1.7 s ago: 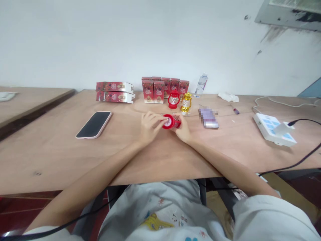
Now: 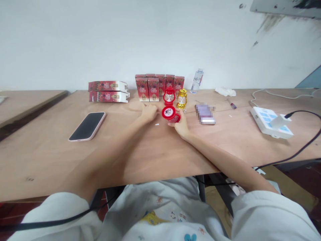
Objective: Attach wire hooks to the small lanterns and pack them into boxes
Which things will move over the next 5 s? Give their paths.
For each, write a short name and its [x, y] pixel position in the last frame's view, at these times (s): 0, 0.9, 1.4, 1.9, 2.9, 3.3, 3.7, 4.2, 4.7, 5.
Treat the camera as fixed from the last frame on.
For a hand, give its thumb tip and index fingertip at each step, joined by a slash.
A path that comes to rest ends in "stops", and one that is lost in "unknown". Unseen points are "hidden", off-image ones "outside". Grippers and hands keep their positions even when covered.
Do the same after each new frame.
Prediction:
small red lantern: [171, 114] [166, 124] [167, 121] [169, 117] [164, 123] stops
white battery cover: hidden hidden hidden [144, 121] [158, 120] [158, 118] [157, 118] [156, 116] [153, 115] [152, 116]
left hand: [158, 111]/[159, 113] [158, 124]/[161, 122] [161, 129]/[165, 119] [144, 121]/[145, 119] [155, 119]/[157, 117] [156, 120]/[154, 120] [155, 120]/[155, 118] [155, 122]/[155, 121] [152, 119]/[153, 119] [154, 119]/[150, 112]
right hand: [168, 124]/[172, 112] [163, 128]/[164, 118] [163, 128]/[167, 116] [164, 126]/[170, 114] [162, 131]/[164, 119] stops

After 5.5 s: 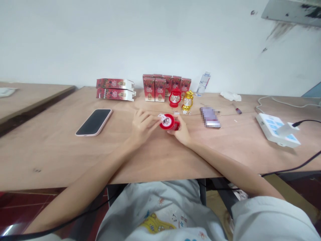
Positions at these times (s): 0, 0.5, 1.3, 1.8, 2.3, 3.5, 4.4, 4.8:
left hand: [161, 121]/[160, 120] [164, 125]/[159, 125] [159, 121]/[161, 120] [161, 120]/[159, 115] [162, 125]/[166, 126] [166, 125]/[163, 122] [164, 123]/[163, 122] [162, 122]/[157, 115]

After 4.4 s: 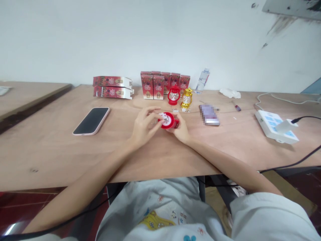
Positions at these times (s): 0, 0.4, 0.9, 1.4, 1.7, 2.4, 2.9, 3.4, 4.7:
white battery cover: [163, 116] [159, 117] [165, 119] [166, 120] [167, 120] [165, 121] [165, 121] [165, 123] [168, 118]
left hand: [163, 121]/[162, 119] [161, 120]/[156, 113] [161, 121]/[164, 117] [160, 122]/[163, 122] [161, 123]/[165, 122] [163, 124]/[160, 128] [164, 124]/[161, 126] [168, 127]/[164, 122] [168, 128]/[166, 119]

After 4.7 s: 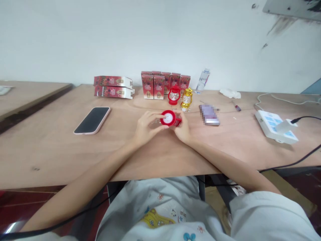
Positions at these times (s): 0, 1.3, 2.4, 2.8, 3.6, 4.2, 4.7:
left hand: [168, 128]/[166, 118] [155, 126]/[157, 131] [157, 117]/[159, 116] [160, 120]/[161, 119] [160, 122]/[161, 122] [161, 123]/[163, 124] [161, 121]/[164, 118]

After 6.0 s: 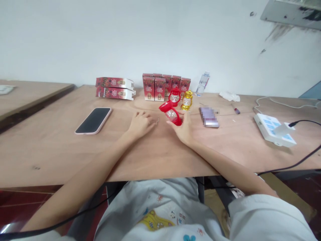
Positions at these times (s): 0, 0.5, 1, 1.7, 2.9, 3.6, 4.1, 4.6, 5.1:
small red lantern: [172, 114] [173, 113] [176, 117] [169, 120] [166, 126] [165, 127] [166, 120] [169, 117] [172, 116]
wire hook: hidden hidden [149, 113] [152, 115] [151, 119] [151, 121] [156, 113] [167, 116] [172, 115]
left hand: [155, 122]/[154, 122] [150, 124]/[151, 126] [151, 112]/[148, 115] [151, 106]/[152, 109] [150, 117]/[155, 118] [151, 120]/[156, 122] [153, 112]/[154, 114] [155, 124]/[158, 122] [135, 110]/[138, 106]
right hand: [168, 122]/[176, 113] [173, 116]/[180, 110] [175, 116]/[179, 112] [172, 122]/[170, 113] [173, 128]/[167, 119] [170, 131]/[165, 121] [166, 128]/[167, 114] [170, 126]/[173, 112] [169, 125]/[172, 111]

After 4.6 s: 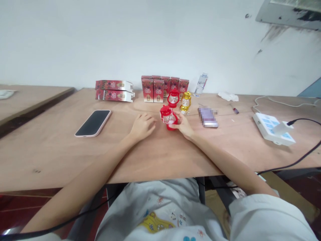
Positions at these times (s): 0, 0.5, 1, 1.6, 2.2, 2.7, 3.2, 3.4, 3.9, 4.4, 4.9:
red and white cardboard box: [114, 96] [114, 96] [115, 95] [148, 113] [143, 122] [139, 127] [138, 131] [140, 132] [142, 131] [142, 131] [145, 134]
left hand: [155, 125]/[157, 124] [135, 112]/[137, 108] [128, 98]/[132, 95] [147, 124]/[153, 116] [153, 132]/[157, 120] [153, 134]/[156, 123] [154, 139]/[156, 132] [156, 141]/[156, 134] [156, 143]/[155, 137] [160, 144]/[158, 131] [157, 151]/[156, 138]
right hand: [169, 127]/[172, 113] [168, 126]/[171, 112] [167, 124]/[173, 110] [162, 132]/[158, 121] [164, 130]/[161, 130] [168, 130]/[163, 127] [160, 135]/[160, 127] [159, 137]/[163, 131] [158, 136]/[163, 131] [157, 136]/[163, 131] [155, 141]/[152, 127]

